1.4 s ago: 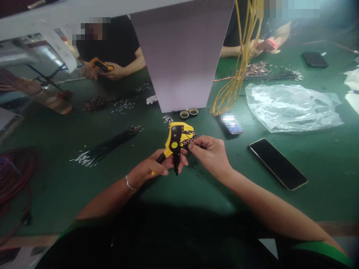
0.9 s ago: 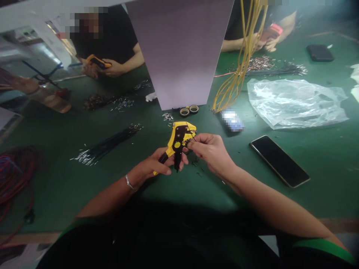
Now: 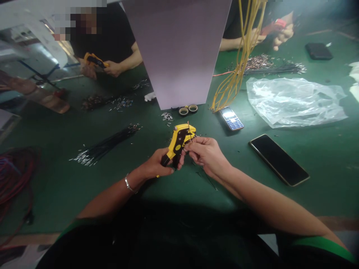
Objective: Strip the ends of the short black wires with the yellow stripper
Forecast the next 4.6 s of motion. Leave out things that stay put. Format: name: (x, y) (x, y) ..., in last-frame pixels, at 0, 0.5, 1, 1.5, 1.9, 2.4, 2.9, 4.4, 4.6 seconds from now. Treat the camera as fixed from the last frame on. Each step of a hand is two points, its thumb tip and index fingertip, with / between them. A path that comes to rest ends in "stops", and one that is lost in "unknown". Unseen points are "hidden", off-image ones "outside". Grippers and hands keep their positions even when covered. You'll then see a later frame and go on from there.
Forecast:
yellow and black wire stripper: (177, 146) (178, 145) (172, 141) (177, 144) (178, 145) (169, 140) (166, 134) (173, 141) (172, 141)
left hand: (177, 173)/(182, 160) (180, 169)/(181, 159) (178, 163)/(178, 153) (178, 168)/(181, 155) (180, 167)/(178, 159) (175, 164)/(178, 149) (167, 158)/(177, 145) (170, 168)/(181, 148) (171, 168)/(181, 151)
right hand: (186, 147)/(190, 151) (185, 147)/(191, 151) (184, 145)/(190, 149) (186, 145)/(189, 148) (186, 147)/(190, 150) (188, 145)/(191, 147) (191, 137)/(194, 140) (190, 148)/(191, 158) (190, 149)/(191, 159)

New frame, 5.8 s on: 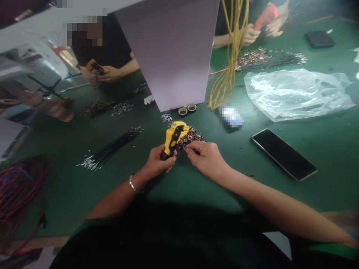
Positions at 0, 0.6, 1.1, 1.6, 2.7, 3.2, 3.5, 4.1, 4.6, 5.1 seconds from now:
yellow and black wire stripper: (172, 140) (174, 140) (174, 141) (177, 144) (174, 146) (174, 146) (173, 146) (171, 143) (162, 135) (160, 131)
short black wire: (190, 151) (193, 148) (195, 146) (201, 142) (201, 141) (201, 141) (202, 141) (201, 140) (201, 139) (195, 152)
left hand: (179, 159)/(176, 154) (175, 165)/(180, 150) (174, 167)/(183, 151) (174, 171)/(184, 153) (168, 174)/(181, 162) (169, 173)/(181, 162) (172, 171)/(180, 163) (175, 167)/(176, 163) (168, 159)/(173, 152) (170, 154)/(172, 143)
right hand: (190, 150)/(194, 160) (192, 146)/(194, 155) (195, 145)/(195, 154) (199, 139)/(200, 148) (198, 141)/(196, 147) (199, 141)/(197, 148) (199, 141)/(198, 148) (199, 140)/(198, 148) (199, 140)/(196, 145) (194, 152)/(193, 158)

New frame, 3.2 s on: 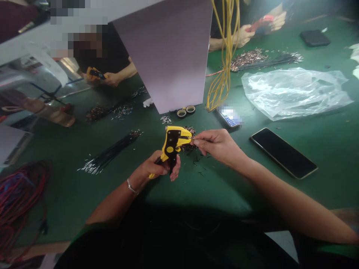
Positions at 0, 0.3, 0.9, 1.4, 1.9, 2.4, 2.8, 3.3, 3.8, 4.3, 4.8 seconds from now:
yellow and black wire stripper: (171, 148) (170, 148) (168, 146) (159, 138) (157, 134) (166, 140) (162, 136) (164, 138) (167, 141) (173, 148) (173, 148)
short black wire: (197, 142) (198, 142) (197, 141) (197, 141) (192, 154) (187, 161) (193, 152) (194, 142) (195, 146) (193, 152) (192, 154)
left hand: (167, 175)/(179, 164) (169, 174)/(177, 165) (173, 169)/(174, 165) (166, 162)/(170, 154) (168, 156)/(169, 145) (175, 161)/(173, 151) (172, 157)/(169, 148) (169, 163)/(173, 147) (170, 168)/(178, 149) (175, 174)/(183, 154) (177, 172)/(182, 157)
right hand: (195, 142)/(194, 149) (196, 142)/(195, 149) (195, 141)/(195, 149) (196, 141)/(193, 146) (191, 153)/(191, 159) (186, 162)/(187, 168) (189, 152)/(190, 157) (194, 142)/(190, 145) (195, 144)/(199, 156) (194, 150)/(198, 160) (191, 151)/(197, 163)

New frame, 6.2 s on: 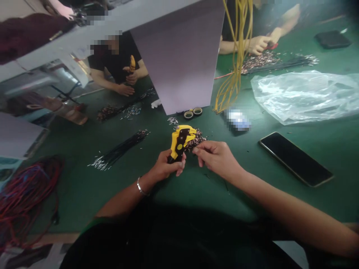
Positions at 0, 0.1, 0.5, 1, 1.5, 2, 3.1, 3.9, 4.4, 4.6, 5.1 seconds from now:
short black wire: (198, 154) (198, 150) (205, 146) (204, 145) stops
left hand: (183, 164)/(181, 159) (181, 165)/(181, 157) (176, 171)/(182, 160) (175, 174)/(184, 164) (174, 174)/(183, 164) (177, 171)/(180, 166) (171, 177)/(185, 165) (170, 176)/(185, 164) (170, 176)/(185, 164) (170, 176)/(185, 164) (173, 176)/(184, 165)
right hand: (192, 149)/(197, 162) (192, 146)/(196, 157) (200, 139)/(196, 144) (198, 142)/(198, 149) (199, 142)/(197, 148) (199, 143)/(197, 148) (197, 142)/(197, 145) (199, 142)/(196, 144) stops

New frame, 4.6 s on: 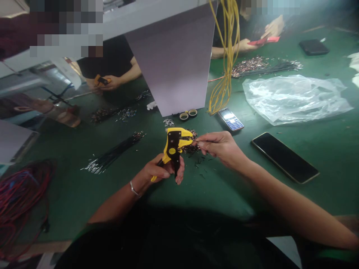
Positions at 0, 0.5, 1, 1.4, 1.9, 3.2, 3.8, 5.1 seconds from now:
left hand: (168, 178)/(183, 166) (171, 177)/(182, 167) (176, 173)/(178, 168) (176, 170)/(175, 166) (170, 170)/(179, 161) (168, 175)/(182, 164) (170, 176)/(183, 165) (178, 172)/(179, 167)

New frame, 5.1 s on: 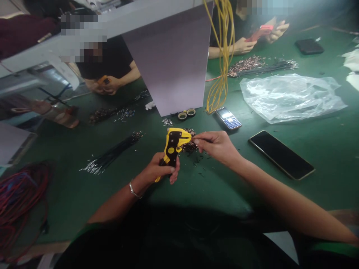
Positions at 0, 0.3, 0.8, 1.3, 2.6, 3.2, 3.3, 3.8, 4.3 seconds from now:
yellow and black wire stripper: (172, 149) (170, 147) (162, 140) (166, 141) (171, 147) (175, 150) stops
short black wire: (198, 142) (200, 142) (199, 141) (191, 159) (195, 149) (192, 153) (192, 153) (190, 153) (188, 156)
left hand: (176, 171)/(177, 166) (175, 168)/(175, 164) (168, 163)/(173, 155) (176, 160)/(174, 153) (174, 174)/(182, 157) (178, 175)/(185, 160) (178, 175)/(185, 160) (181, 175)/(186, 165) (183, 172)/(183, 167)
right hand: (195, 141)/(191, 144) (197, 140)/(195, 147) (197, 141)/(195, 145) (191, 160)/(187, 165) (195, 147)/(196, 157) (192, 152)/(197, 165) (193, 151)/(197, 164) (190, 154)/(194, 166) (188, 157)/(192, 168)

